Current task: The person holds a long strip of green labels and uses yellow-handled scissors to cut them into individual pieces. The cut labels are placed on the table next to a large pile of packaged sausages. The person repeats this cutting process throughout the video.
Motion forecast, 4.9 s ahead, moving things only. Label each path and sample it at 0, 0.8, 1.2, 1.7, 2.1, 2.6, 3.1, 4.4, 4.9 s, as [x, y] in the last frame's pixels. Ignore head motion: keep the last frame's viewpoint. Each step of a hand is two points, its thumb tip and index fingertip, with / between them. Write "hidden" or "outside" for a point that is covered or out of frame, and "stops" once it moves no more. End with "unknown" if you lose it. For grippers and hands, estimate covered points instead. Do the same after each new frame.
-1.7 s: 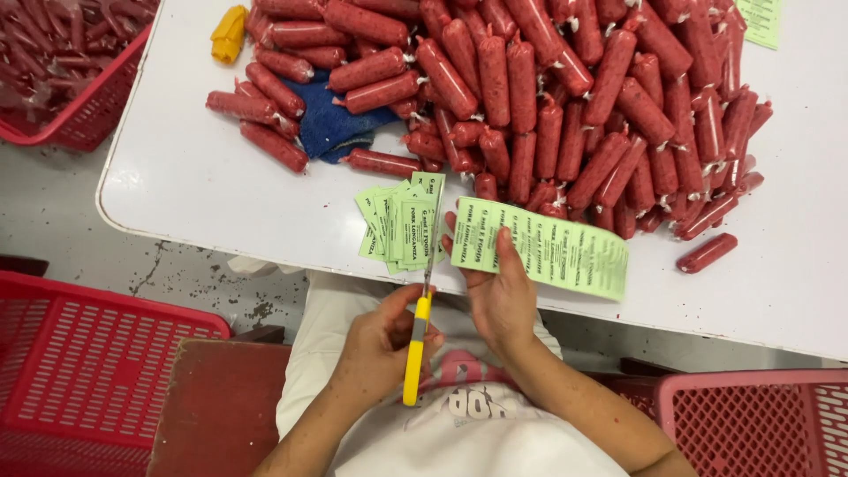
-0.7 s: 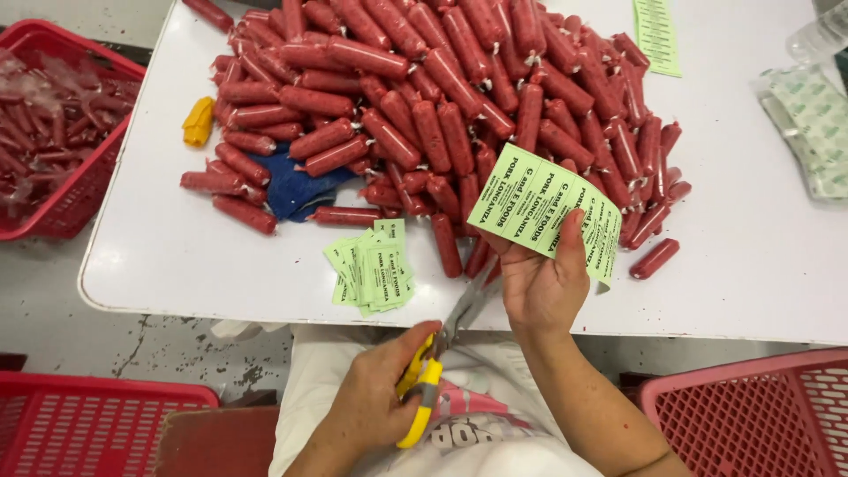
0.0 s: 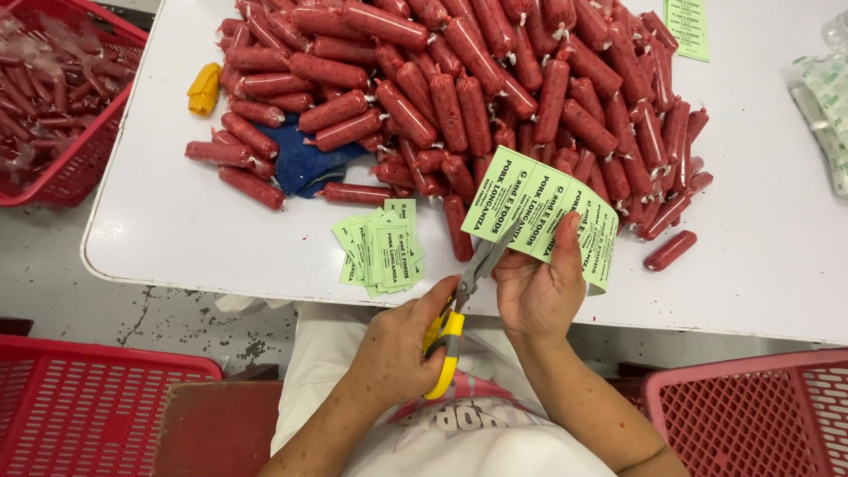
yellow-handled scissors: [458, 307] [451, 304] [441, 311] [422, 310] [410, 313] [409, 309] [420, 240] [469, 303] [464, 302]
strip of green labels: [542, 215] [525, 224] [506, 234] [487, 255] [499, 262] [515, 263] [501, 277] [557, 213] [549, 216]
left hand: [439, 347]/[455, 279] [457, 347]/[450, 287] [452, 352]/[442, 294] [437, 349]/[429, 296] [427, 347]/[420, 304] [432, 357]/[415, 298] [447, 288]/[424, 223] [451, 345]/[467, 278] [455, 343]/[459, 288]
right hand: [573, 219]/[558, 191] [551, 227]/[543, 193] [525, 232]/[516, 196] [485, 249]/[464, 221] [463, 256]/[437, 247] [495, 253]/[471, 224] [517, 280]/[508, 229] [585, 220]/[573, 194] [573, 220]/[562, 197]

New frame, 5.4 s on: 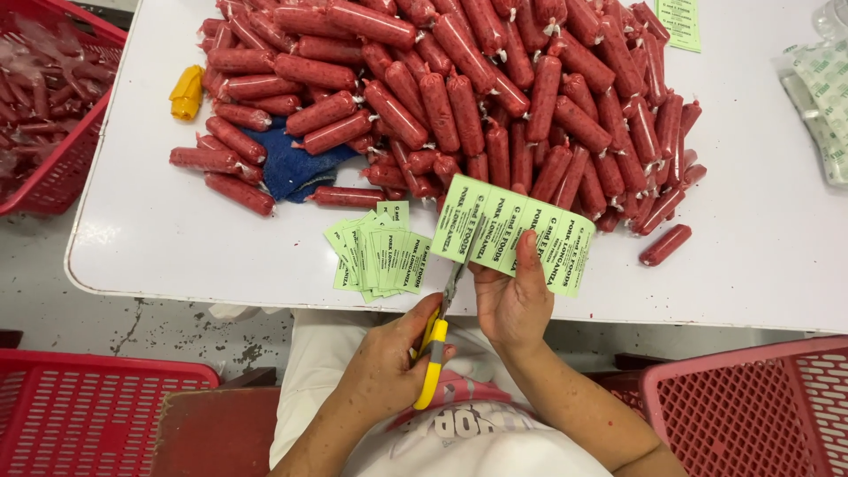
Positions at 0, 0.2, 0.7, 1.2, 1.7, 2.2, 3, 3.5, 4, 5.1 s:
yellow-handled scissors: [443, 311] [438, 309] [419, 318] [408, 317] [442, 247] [434, 323] [458, 314] [457, 312] [449, 313] [424, 322]
strip of green labels: [513, 233] [501, 240] [473, 260] [487, 259] [504, 277] [557, 217] [553, 223] [548, 225] [532, 232] [484, 255]
left hand: [449, 353]/[442, 295] [448, 351]/[438, 295] [434, 357]/[425, 308] [426, 359]/[415, 314] [455, 296]/[435, 235] [419, 361]/[427, 296] [440, 356]/[452, 289] [451, 352]/[455, 294] [458, 354]/[450, 300] [441, 360]/[429, 310]
right hand: [529, 237]/[522, 202] [517, 241]/[509, 209] [475, 255]/[457, 235] [460, 251]/[437, 242] [497, 276]/[489, 237] [571, 218]/[556, 190] [569, 221]/[557, 191] [564, 223]/[557, 185] [541, 229]/[536, 201] [482, 254]/[462, 232]

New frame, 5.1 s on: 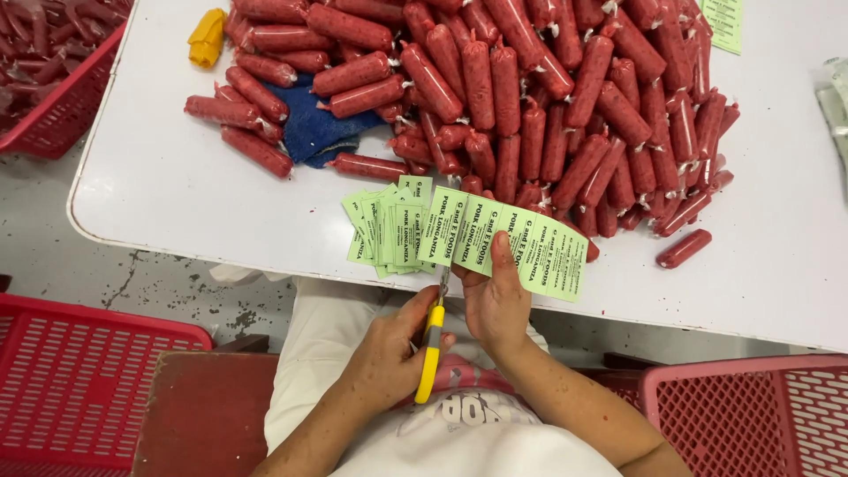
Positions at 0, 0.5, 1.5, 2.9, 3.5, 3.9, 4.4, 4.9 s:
yellow-handled scissors: [439, 302] [428, 294] [435, 274] [476, 301] [463, 299] [450, 296] [431, 294] [424, 292]
strip of green labels: [506, 240] [497, 246] [591, 225] [586, 229] [560, 236] [534, 243] [500, 243] [497, 241]
left hand: [453, 342]/[443, 290] [442, 335]/[439, 290] [456, 312]/[443, 255] [479, 345]/[480, 286] [471, 342]/[467, 285] [461, 339]/[459, 286] [445, 337]/[437, 292] [443, 333]/[435, 292]
right hand: [505, 239]/[484, 215] [476, 236]/[455, 219] [586, 224]/[576, 189] [585, 225]/[584, 190] [551, 234]/[542, 199] [522, 238]/[508, 213] [484, 238]/[459, 224] [469, 235]/[454, 229]

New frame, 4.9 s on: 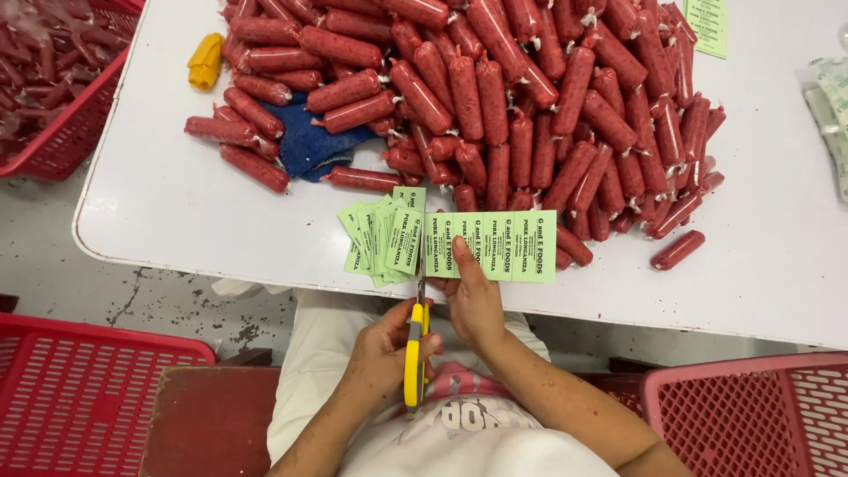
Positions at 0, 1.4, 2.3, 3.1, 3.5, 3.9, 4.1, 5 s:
yellow-handled scissors: [420, 299] [442, 291] [476, 296] [471, 297] [458, 304] [437, 300] [428, 298] [438, 228]
strip of green labels: [490, 246] [592, 215] [585, 219] [564, 227] [533, 237] [488, 249] [478, 250] [502, 265]
left hand: [440, 339]/[431, 299] [453, 320]/[445, 270] [459, 336]/[474, 268] [466, 337]/[468, 275] [466, 343]/[458, 285] [450, 340]/[443, 287] [441, 339]/[437, 290] [454, 281]/[435, 219]
right hand: [462, 242]/[448, 237] [592, 217]/[575, 182] [587, 220]/[565, 191] [566, 227]/[559, 194] [531, 238]/[504, 214] [486, 260]/[475, 236] [476, 249]/[453, 240] [534, 266]/[528, 219]

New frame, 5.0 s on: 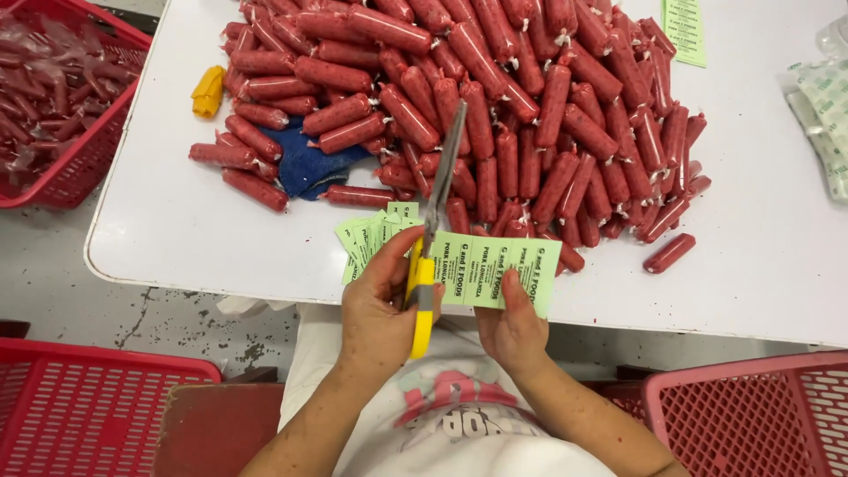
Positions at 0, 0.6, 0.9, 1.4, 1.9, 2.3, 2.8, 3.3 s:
yellow-handled scissors: [429, 238] [466, 310] [469, 308] [468, 306] [450, 308] [440, 308] [425, 307] [416, 289]
strip of green labels: [493, 273] [557, 214] [554, 222] [538, 224] [505, 240] [479, 250] [463, 253] [503, 269]
left hand: [447, 290]/[426, 230] [453, 345]/[462, 288] [455, 346]/[466, 286] [465, 345]/[465, 291] [460, 347]/[454, 298] [453, 352]/[444, 302] [439, 348]/[432, 304] [445, 338]/[415, 275]
right hand: [524, 273]/[518, 228] [577, 223]/[565, 191] [574, 231]/[564, 204] [555, 233]/[543, 204] [521, 244]/[510, 216] [495, 251]/[480, 233] [460, 267]/[450, 252] [499, 266]/[473, 228]

